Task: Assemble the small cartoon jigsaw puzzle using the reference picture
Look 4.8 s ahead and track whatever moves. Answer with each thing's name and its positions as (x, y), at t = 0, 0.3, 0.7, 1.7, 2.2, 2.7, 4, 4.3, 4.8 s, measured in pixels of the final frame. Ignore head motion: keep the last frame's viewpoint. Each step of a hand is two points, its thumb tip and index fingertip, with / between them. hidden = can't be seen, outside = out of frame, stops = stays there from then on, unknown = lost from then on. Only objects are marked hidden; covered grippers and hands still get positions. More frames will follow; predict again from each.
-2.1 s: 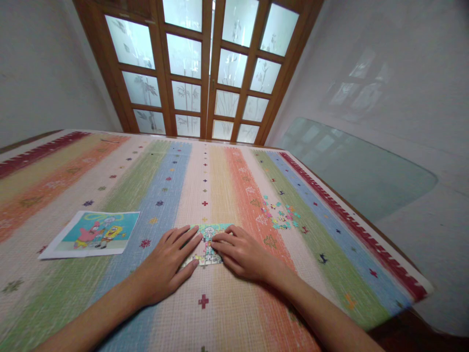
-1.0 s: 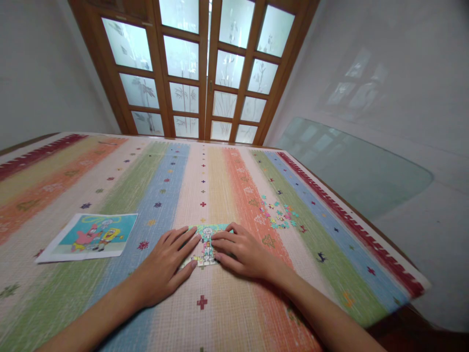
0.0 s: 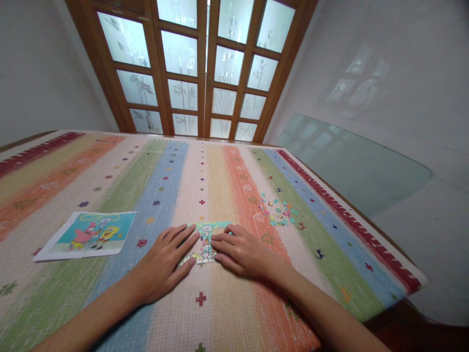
left hand: (191, 259)/(202, 236) (192, 259)/(201, 236) (191, 259)/(202, 236) (191, 257)/(199, 232) (190, 258)/(199, 232) (191, 256)/(197, 233) (183, 256)/(188, 225) stops
right hand: (215, 258)/(212, 254) (214, 261)/(208, 251) (215, 260)/(208, 250) (219, 251)/(210, 249) (220, 249)/(212, 246) (216, 256)/(205, 245) (232, 263)/(224, 224) stops

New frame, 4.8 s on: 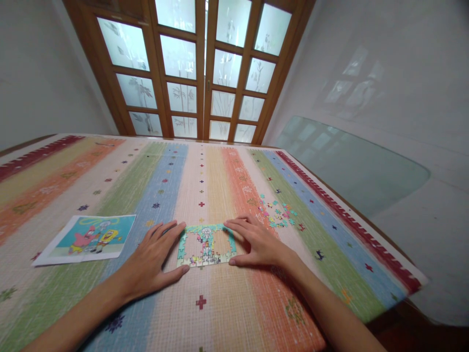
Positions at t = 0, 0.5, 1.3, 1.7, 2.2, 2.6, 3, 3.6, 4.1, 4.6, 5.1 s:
left hand: (183, 262)/(186, 226) (183, 262)/(186, 226) (178, 250)/(185, 226) (180, 258)/(187, 228) (180, 258)/(187, 229) (180, 258)/(187, 229) (179, 259)/(188, 230) (179, 259)/(187, 229) (179, 259)/(187, 229) (180, 263)/(185, 226) (181, 263)/(185, 227)
right hand: (231, 266)/(222, 226) (231, 265)/(221, 226) (231, 264)/(223, 226) (232, 263)/(223, 226) (234, 262)/(225, 226) stops

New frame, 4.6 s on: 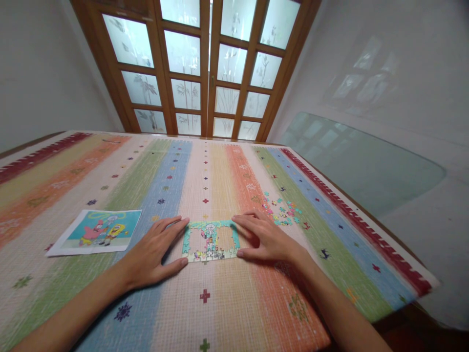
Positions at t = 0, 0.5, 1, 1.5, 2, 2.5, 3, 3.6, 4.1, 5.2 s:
left hand: (184, 258)/(189, 222) (185, 258)/(189, 223) (185, 257)/(189, 222) (186, 257)/(189, 222) (186, 256)/(190, 223) (188, 254)/(191, 224) (191, 254)/(193, 226) (192, 252)/(195, 226) (195, 252)/(198, 226) (200, 250)/(205, 226)
right hand: (241, 255)/(230, 222) (238, 256)/(230, 225) (236, 255)/(228, 227) (235, 255)/(228, 229) (234, 254)/(228, 228) (233, 255)/(227, 229) (231, 254)/(225, 224) (228, 257)/(221, 224) (224, 257)/(221, 221) (221, 257)/(213, 225)

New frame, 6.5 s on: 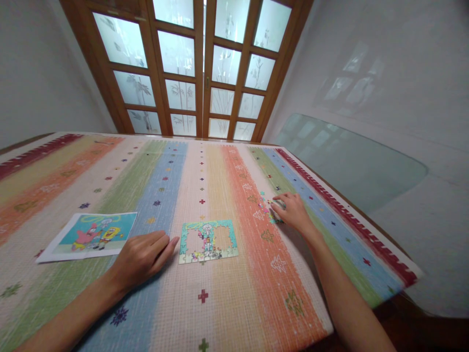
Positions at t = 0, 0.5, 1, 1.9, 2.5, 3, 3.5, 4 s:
left hand: (174, 242)/(165, 256) (171, 242)/(169, 248) (169, 243)/(177, 238) (172, 244)/(171, 249) (172, 242)/(162, 259) (172, 242)/(162, 262) stops
right hand: (273, 204)/(271, 202) (289, 203)/(283, 202) (286, 203)/(279, 201) (281, 213)/(280, 215) (279, 214)/(281, 217) (275, 212)/(282, 218) (275, 217)/(271, 217) (272, 218)/(273, 218)

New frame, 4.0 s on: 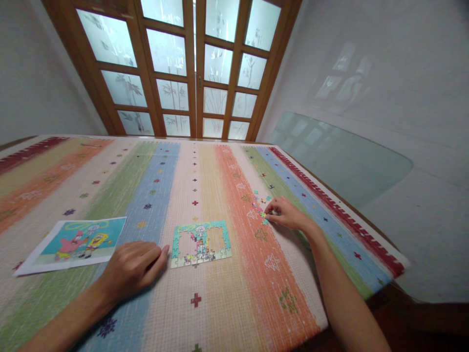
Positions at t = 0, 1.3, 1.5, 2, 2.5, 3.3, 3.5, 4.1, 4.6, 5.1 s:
teal and yellow puzzle piece: (264, 215) (258, 218) (257, 218) (256, 219) (260, 226) stops
small yellow patterned puzzle piece: hidden hidden hidden hidden hidden (263, 201) (262, 203) (219, 236) (208, 247) (208, 247)
left hand: (164, 248)/(153, 269) (165, 248)/(154, 270) (166, 249)/(154, 270) (167, 249)/(157, 268) (169, 254)/(157, 270) (169, 255)/(158, 271) (169, 254)/(159, 271) (189, 270)/(202, 259) (196, 280)/(211, 255) (197, 282)/(212, 254)
right hand: (266, 217)/(267, 217) (260, 220)/(263, 220) (257, 219)/(264, 221) (254, 219)/(259, 219) (281, 203)/(271, 200) (265, 203)/(263, 203) (264, 204)/(265, 204) (222, 235)/(221, 236) (212, 247)/(210, 250) (211, 247)/(210, 250)

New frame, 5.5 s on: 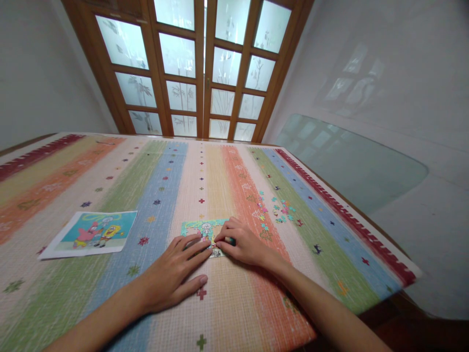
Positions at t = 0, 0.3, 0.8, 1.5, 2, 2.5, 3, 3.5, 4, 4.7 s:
small yellow puzzle piece: hidden hidden hidden hidden hidden (275, 211) (274, 211) (222, 235) (215, 238) (215, 238)
left hand: (203, 276)/(217, 250) (204, 276)/(220, 250) (207, 273)/(222, 251) (209, 279)/(223, 250) (206, 283)/(219, 253) stops
right hand: (217, 244)/(215, 247) (216, 244)/(214, 247) (224, 244)/(221, 249) (227, 250)/(218, 251) (251, 221)/(251, 223) (277, 214)/(272, 214) (275, 212)/(275, 214) (225, 233)/(223, 234) (218, 238)/(215, 240) (217, 237)/(216, 239)

